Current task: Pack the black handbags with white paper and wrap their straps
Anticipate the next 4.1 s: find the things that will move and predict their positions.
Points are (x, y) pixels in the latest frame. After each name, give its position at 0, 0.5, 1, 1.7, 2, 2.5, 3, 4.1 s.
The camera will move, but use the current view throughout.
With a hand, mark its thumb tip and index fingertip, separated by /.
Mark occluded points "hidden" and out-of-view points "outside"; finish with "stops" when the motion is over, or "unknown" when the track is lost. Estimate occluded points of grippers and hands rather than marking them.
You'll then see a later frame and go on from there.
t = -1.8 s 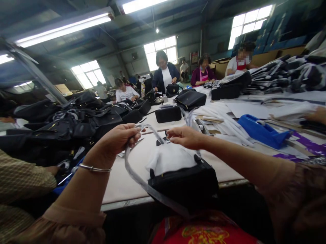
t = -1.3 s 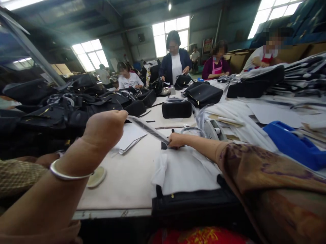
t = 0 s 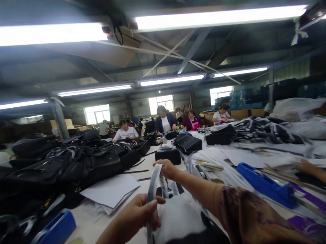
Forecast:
black handbag with white paper cover: (186, 224) (195, 240) (192, 239) outside outside outside outside (189, 225)
plastic-wrapped handbag strap: (152, 190) (170, 219) (170, 226) (179, 216) (173, 217) (171, 215) (171, 225) (155, 218)
left hand: (157, 197)/(162, 201) (177, 203)/(178, 208) (162, 181)/(163, 181) (171, 182)/(174, 183) (164, 175)/(166, 178) (163, 175)/(164, 180) (150, 159)/(151, 158) unknown
right hand: (156, 167)/(152, 169) (167, 173)/(165, 163) (167, 222)/(169, 238) (168, 199)/(174, 215) (171, 214)/(173, 231) (173, 224)/(178, 240) outside (170, 243)/outside

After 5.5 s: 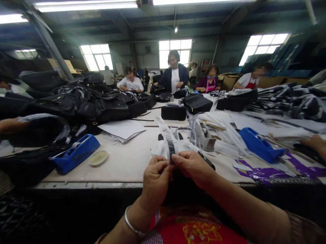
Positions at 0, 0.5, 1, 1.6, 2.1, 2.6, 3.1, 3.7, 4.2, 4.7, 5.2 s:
black handbag with white paper cover: (182, 159) (180, 163) (178, 165) (185, 159) (183, 162) (185, 161) (186, 161) (179, 161) (177, 154) stops
plastic-wrapped handbag strap: (169, 144) (161, 149) (166, 146) (167, 143) (171, 143) (169, 143) (167, 142) (163, 134) (162, 131) (162, 132) (163, 137)
left hand: (174, 164)/(174, 171) (168, 163)/(167, 168) (175, 169)/(176, 176) (168, 156)/(164, 161) (175, 160)/(172, 167) unknown
right hand: (172, 156)/(178, 168) (172, 172)/(174, 178) (170, 160)/(176, 169) (171, 166)/(174, 171) (170, 159)/(176, 164) unknown

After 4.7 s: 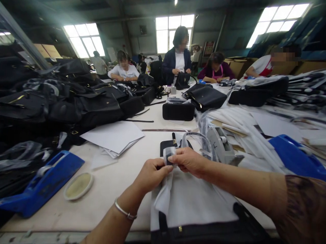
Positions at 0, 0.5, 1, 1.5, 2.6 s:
black handbag with white paper cover: (199, 207) (196, 202) (198, 201) (209, 203) outside
plastic-wrapped handbag strap: (169, 157) (170, 163) (173, 161) (178, 167) (183, 218)
left hand: (171, 165)/(166, 172) (170, 157)/(168, 170) (169, 164)/(169, 164) (177, 192)/(170, 196) outside/(178, 243)
right hand: (168, 158)/(174, 160) (169, 154)/(174, 169) (170, 158)/(177, 162) (177, 155)/(185, 161) (191, 191)/(198, 198)

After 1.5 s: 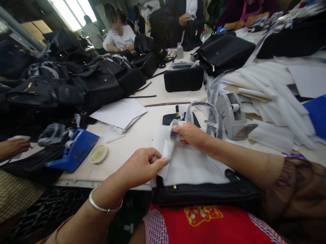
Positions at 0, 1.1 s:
black handbag with white paper cover: (199, 169) (210, 234)
plastic-wrapped handbag strap: (171, 139) (168, 181)
left hand: (167, 161)/(162, 163) (146, 241)/(162, 197)
right hand: (171, 128)/(179, 133) (180, 160)/(188, 166)

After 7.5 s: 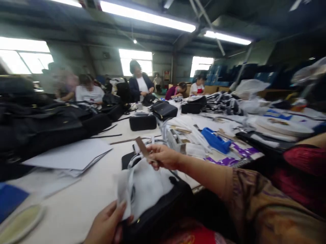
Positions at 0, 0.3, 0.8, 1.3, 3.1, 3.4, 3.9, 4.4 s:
black handbag with white paper cover: hidden (155, 196) (156, 201) (156, 201) (151, 201) (152, 204) (156, 206) (156, 206)
plastic-wrapped handbag strap: hidden (125, 188) (125, 193) (126, 196) (127, 193) (128, 191) stops
brown and white cardboard strip: (145, 151) (165, 170) (159, 188) (165, 193) hidden (152, 208) hidden hidden
right hand: (146, 160)/(144, 154) (147, 160)/(148, 157) (144, 180)/(133, 166) (145, 197)/(140, 201) unknown

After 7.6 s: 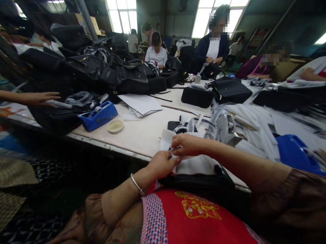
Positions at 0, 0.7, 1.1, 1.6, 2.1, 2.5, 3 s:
black handbag with white paper cover: (196, 169) (191, 166) (190, 162) (194, 160) (195, 161) (196, 160) (189, 163)
plastic-wrapped handbag strap: (173, 150) (171, 152) (174, 149) (179, 148) (180, 149) (179, 148) (174, 150)
left hand: (179, 160)/(177, 165) (179, 155)/(176, 164) (179, 154)/(174, 164) (181, 154)/(175, 158) (182, 153)/(175, 159) (180, 155)/(176, 161) (174, 155)/(173, 160)
right hand: (176, 153)/(173, 153) (179, 160)/(173, 157) (179, 163)/(173, 154) (237, 116)/(234, 116) (238, 130)/(238, 130) (239, 145)/(239, 147) (174, 155)/(178, 162)

